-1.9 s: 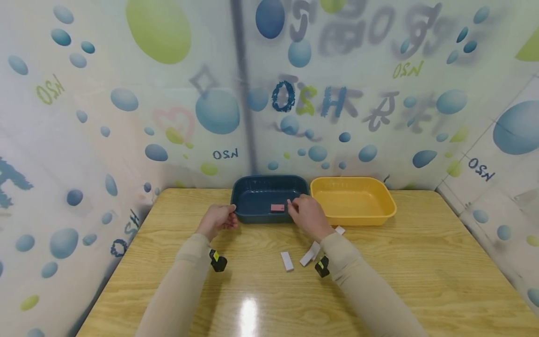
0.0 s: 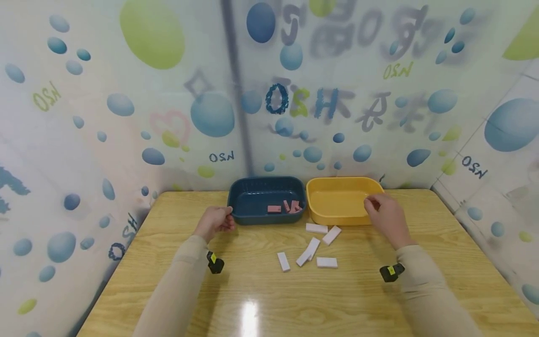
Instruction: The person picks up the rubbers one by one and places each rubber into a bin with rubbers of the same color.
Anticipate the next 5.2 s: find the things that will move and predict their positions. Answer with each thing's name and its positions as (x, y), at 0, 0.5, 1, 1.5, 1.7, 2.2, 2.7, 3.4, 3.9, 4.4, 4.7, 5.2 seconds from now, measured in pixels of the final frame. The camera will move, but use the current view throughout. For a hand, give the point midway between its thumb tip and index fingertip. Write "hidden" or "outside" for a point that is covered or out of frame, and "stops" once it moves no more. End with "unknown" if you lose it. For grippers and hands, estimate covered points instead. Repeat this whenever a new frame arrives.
left hand: (228, 213) (228, 213) (228, 214) (228, 214) (228, 214) (229, 214) (228, 214) (257, 236) (277, 256) (281, 258) (280, 258) (277, 258)
right hand: (362, 202) (386, 204) (386, 212) (382, 213) stops

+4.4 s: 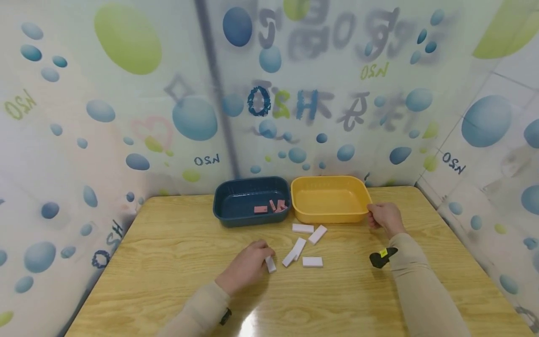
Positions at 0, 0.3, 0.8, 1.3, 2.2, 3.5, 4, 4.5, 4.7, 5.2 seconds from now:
white rectangular eraser: (270, 264) (271, 264) (270, 264) (272, 256) (281, 236) (293, 218) (300, 208) (304, 207) stops
left hand: (267, 259) (266, 259) (262, 260) (263, 255) (272, 239) (283, 221) (290, 212) (294, 209) stops

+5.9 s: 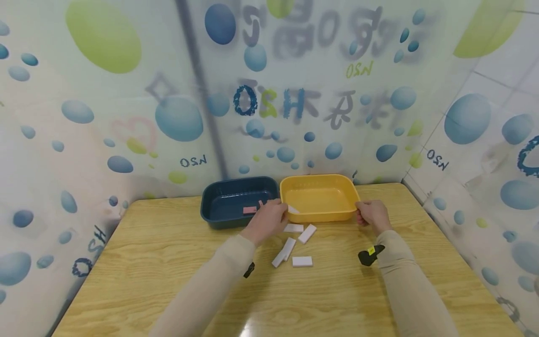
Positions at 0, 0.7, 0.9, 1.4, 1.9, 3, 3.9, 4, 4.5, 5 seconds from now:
white rectangular eraser: (279, 259) (279, 259) (279, 259) (279, 259) hidden (280, 255) (282, 251) (282, 248) (284, 237) (286, 226)
left hand: (281, 218) (279, 235) (278, 239) (277, 247) (279, 255) (276, 258) (278, 252) (280, 251) (285, 238) (287, 227)

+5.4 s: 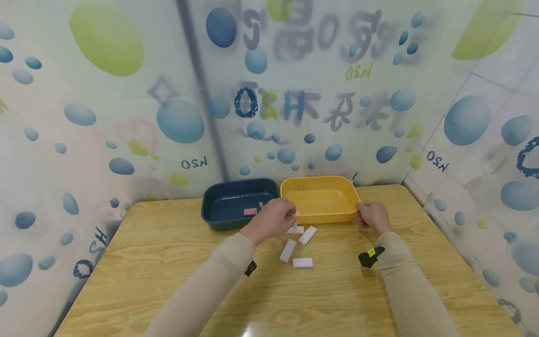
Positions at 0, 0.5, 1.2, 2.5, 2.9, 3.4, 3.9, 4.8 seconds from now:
left hand: (290, 218) (295, 206) (296, 206) (290, 216) (286, 226) (283, 242) (282, 253) (280, 260)

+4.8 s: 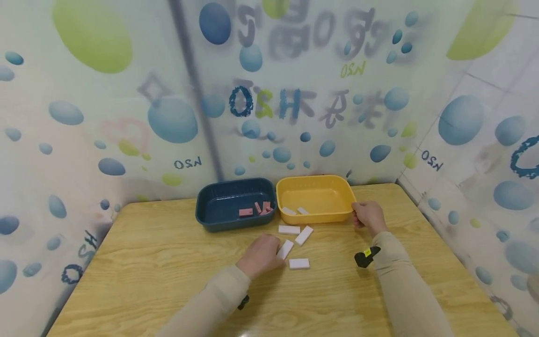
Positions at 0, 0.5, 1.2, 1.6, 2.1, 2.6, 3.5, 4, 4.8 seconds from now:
white rectangular eraser: (285, 250) (284, 251) (285, 247) (285, 244) (286, 238) (288, 230) (289, 220) (288, 216) (289, 210)
left hand: (276, 261) (271, 259) (272, 252) (272, 249) (273, 244) (275, 237) (278, 227) (277, 221) (279, 216)

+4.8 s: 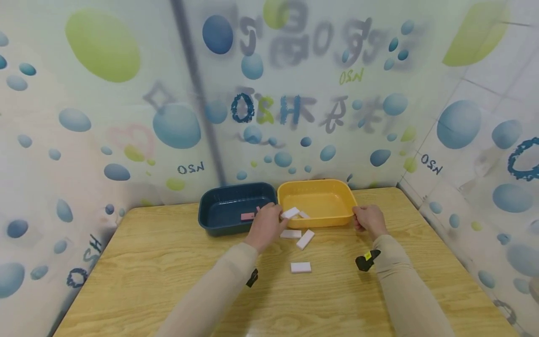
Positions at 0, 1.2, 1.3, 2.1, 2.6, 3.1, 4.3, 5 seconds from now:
left hand: (281, 219) (285, 213) (286, 213) (287, 211) (283, 216) (282, 224) (282, 235) (279, 235)

